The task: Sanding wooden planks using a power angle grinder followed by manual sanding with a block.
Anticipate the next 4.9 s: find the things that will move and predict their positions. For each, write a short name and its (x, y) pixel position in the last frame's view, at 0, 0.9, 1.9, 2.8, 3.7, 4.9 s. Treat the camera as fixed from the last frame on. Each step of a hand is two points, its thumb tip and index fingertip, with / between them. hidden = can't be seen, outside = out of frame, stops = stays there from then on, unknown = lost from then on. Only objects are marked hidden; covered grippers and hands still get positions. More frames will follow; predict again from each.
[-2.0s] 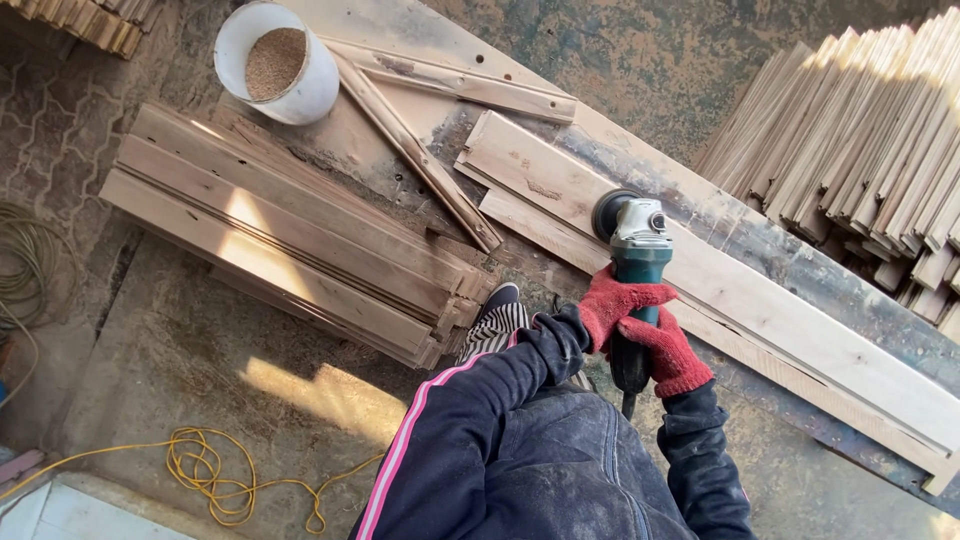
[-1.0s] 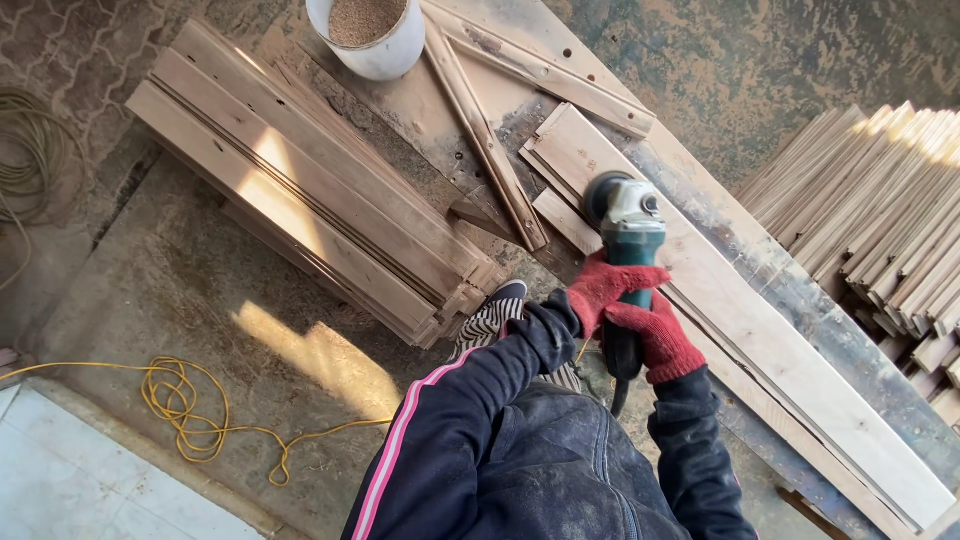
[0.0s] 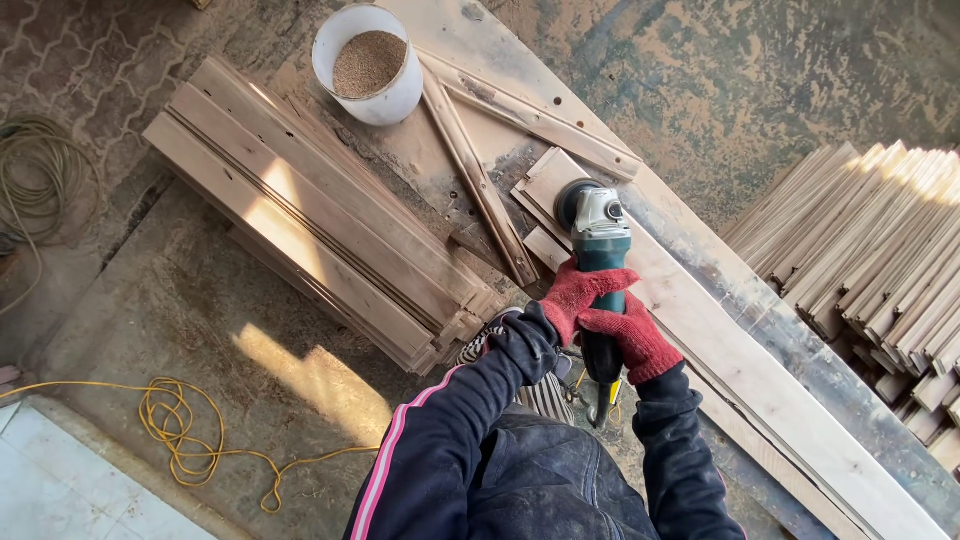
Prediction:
teal and silver angle grinder: (602, 261) (607, 255) (563, 201) (601, 235) (612, 277) (620, 246)
left hand: (633, 274)/(613, 268) (634, 265)/(618, 255) (591, 200)/(579, 205) (634, 240)/(615, 234) (639, 288)/(619, 272) (640, 257)/(618, 246)
right hand: (569, 323)/(580, 301) (574, 312)/(582, 294) (537, 262)/(549, 246) (572, 293)/(581, 276) (575, 334)/(582, 305) (596, 302)/(601, 284)

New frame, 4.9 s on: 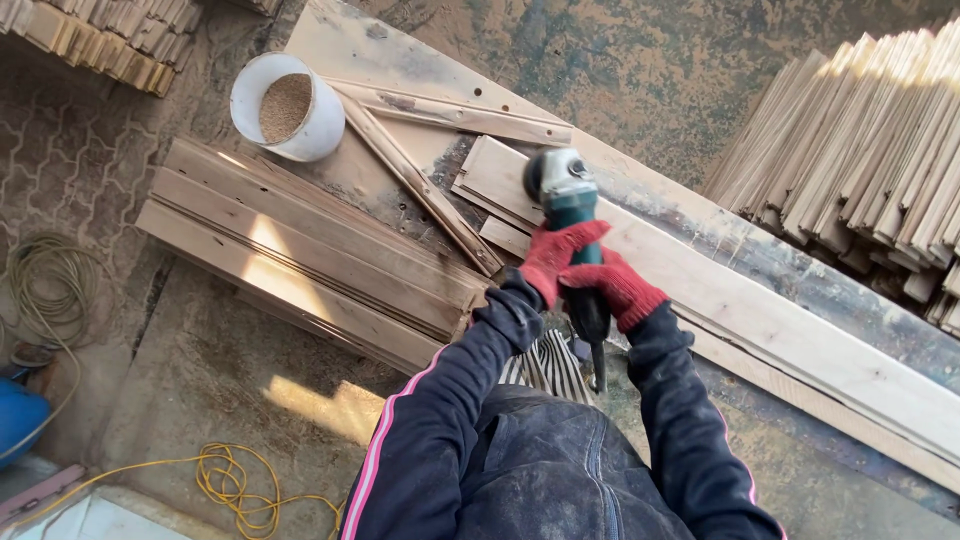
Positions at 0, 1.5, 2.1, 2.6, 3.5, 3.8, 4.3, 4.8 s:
teal and silver angle grinder: (573, 224) (626, 277) (529, 193) (557, 212) (600, 242) (500, 190) (674, 308) (642, 299)
left hand: (600, 226)/(580, 220) (653, 296)/(631, 282) (559, 195)/(544, 197) (585, 220)/(569, 218) (627, 254)/(610, 244) (529, 193)/(512, 192) (698, 322)/(675, 307) (674, 316)/(650, 300)
right hand: (555, 288)/(559, 267) (590, 339)/(601, 324) (518, 242)/(526, 228) (534, 267)/(540, 251) (570, 294)/(575, 276) (491, 242)/(498, 225) (634, 352)/(639, 335) (611, 349)/(619, 331)

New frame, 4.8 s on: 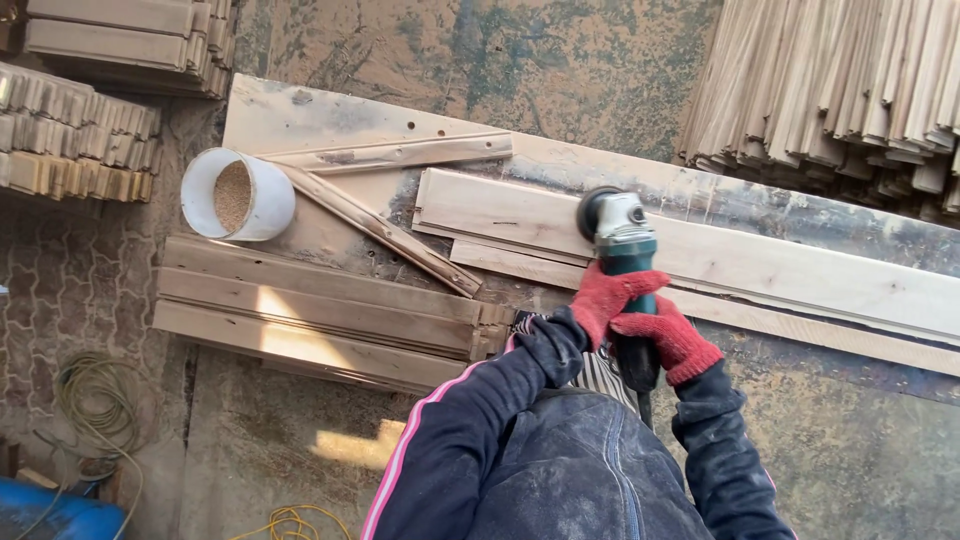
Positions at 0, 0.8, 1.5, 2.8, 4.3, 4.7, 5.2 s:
teal and silver angle grinder: (627, 267) (572, 246) (551, 227) (524, 254) (612, 276) (521, 245) (617, 275)
left hand: (665, 274)/(641, 261) (606, 248)/(584, 243) (588, 226)/(571, 221) (563, 253)/(546, 240) (645, 280)/(620, 270) (546, 237)/(530, 233) (654, 284)/(625, 274)
right hand: (603, 330)/(609, 307) (553, 321)/(559, 299) (542, 294)/(544, 274) (507, 330)/(511, 305) (598, 338)/(602, 320) (519, 301)/(525, 279) (597, 341)/(606, 324)

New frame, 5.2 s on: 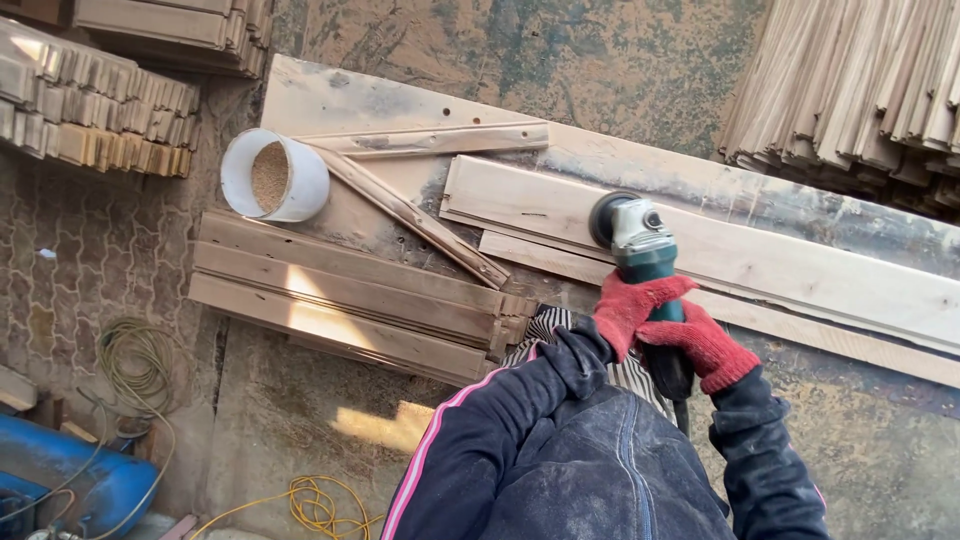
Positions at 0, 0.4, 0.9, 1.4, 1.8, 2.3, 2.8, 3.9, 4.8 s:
teal and silver angle grinder: (648, 270) (514, 213) (568, 232) (519, 198) (562, 222) (546, 202) (723, 319) (732, 293) (648, 268)
left hand: (687, 280)/(657, 270) (545, 205)/(529, 207) (601, 230)/(579, 227) (552, 193)/(539, 193) (593, 221)/(574, 217) (578, 206)/(565, 195) (758, 345)/(735, 321) (755, 312)/(737, 291) (677, 276)/(654, 264)
right hand: (625, 334)/(634, 319) (512, 268)/(517, 250) (561, 293)/(569, 276) (518, 257)/(524, 239) (557, 282)/(562, 264) (541, 263)/(546, 240) (712, 376)/(701, 359) (695, 349)/(702, 331) (623, 330)/(634, 313)

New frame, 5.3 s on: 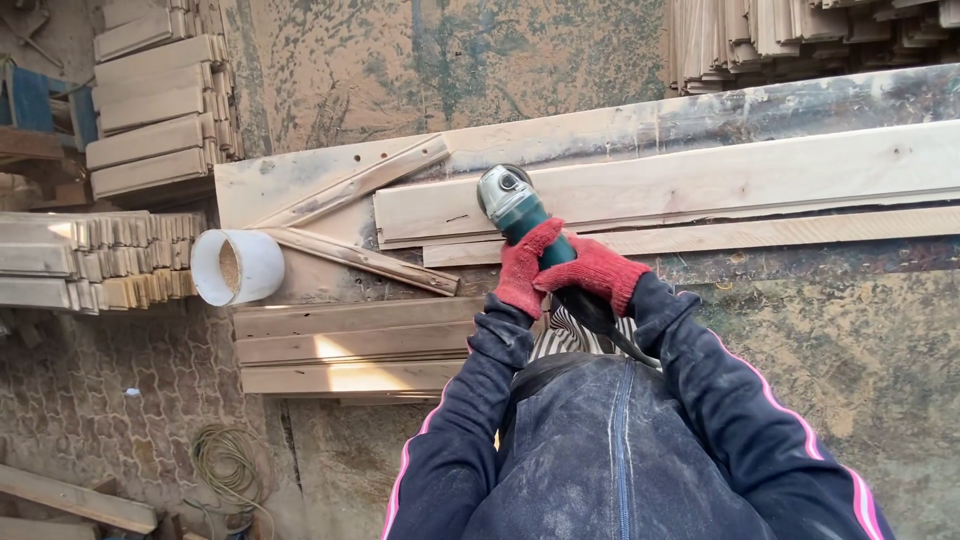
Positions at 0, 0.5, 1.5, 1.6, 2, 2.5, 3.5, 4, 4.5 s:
teal and silver angle grinder: (533, 231) (624, 232) (650, 229) (633, 229) (489, 223) (741, 220) (554, 238) (734, 233) (674, 241)
left hand: (560, 221)/(547, 223) (654, 229)/(635, 225) (687, 228)/(661, 223) (664, 228)/(642, 222) (510, 210)/(499, 212) (775, 230)/(747, 216) (580, 230)/(564, 229) (774, 249)/(742, 234) (719, 250)/(689, 239)
right hand: (525, 290)/(541, 268) (612, 291)/(625, 279) (637, 292)/(647, 279) (621, 293)/(630, 280) (493, 275)/(500, 256) (699, 278)/(707, 262) (548, 303)/(556, 278) (699, 296)/(706, 279) (655, 304)/(662, 286)

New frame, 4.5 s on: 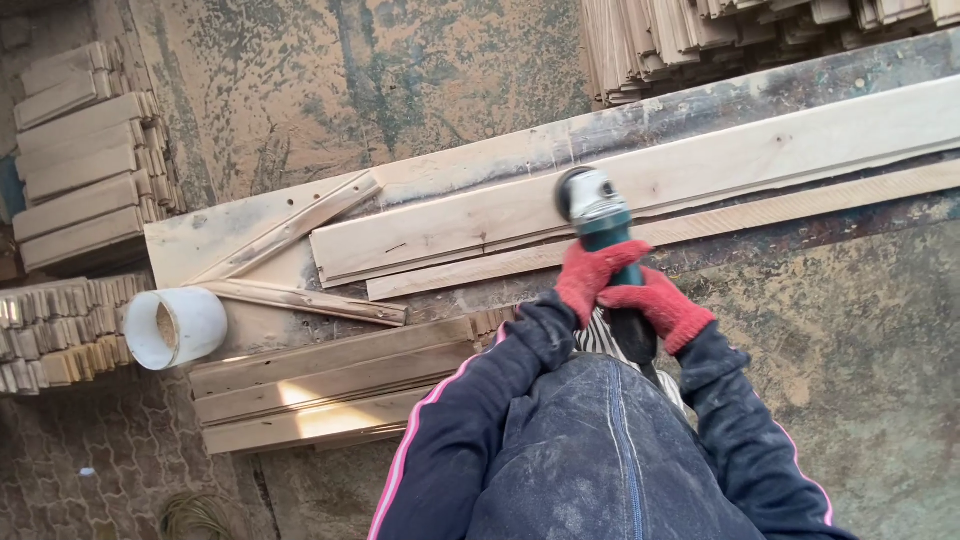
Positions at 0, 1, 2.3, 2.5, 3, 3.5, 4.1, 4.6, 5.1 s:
teal and silver angle grinder: (609, 241) (529, 237) (802, 215) (801, 221) (620, 234) (480, 251) (496, 260) (529, 253) (440, 271)
left hand: (648, 246)/(624, 238) (555, 225)/(539, 228) (851, 223)/(808, 211) (850, 233)/(809, 223) (656, 231)/(628, 229) (513, 237)/(500, 240) (529, 250)/(517, 247) (562, 247)/(552, 243) (469, 260)/(460, 260)
right hand: (597, 303)/(604, 285) (525, 297)/(530, 275) (774, 271)/(774, 258) (774, 277)/(773, 264) (619, 302)/(619, 282) (489, 309)/(495, 292) (487, 330)/(494, 311) (516, 325)/(524, 305) (436, 336)/(446, 316)

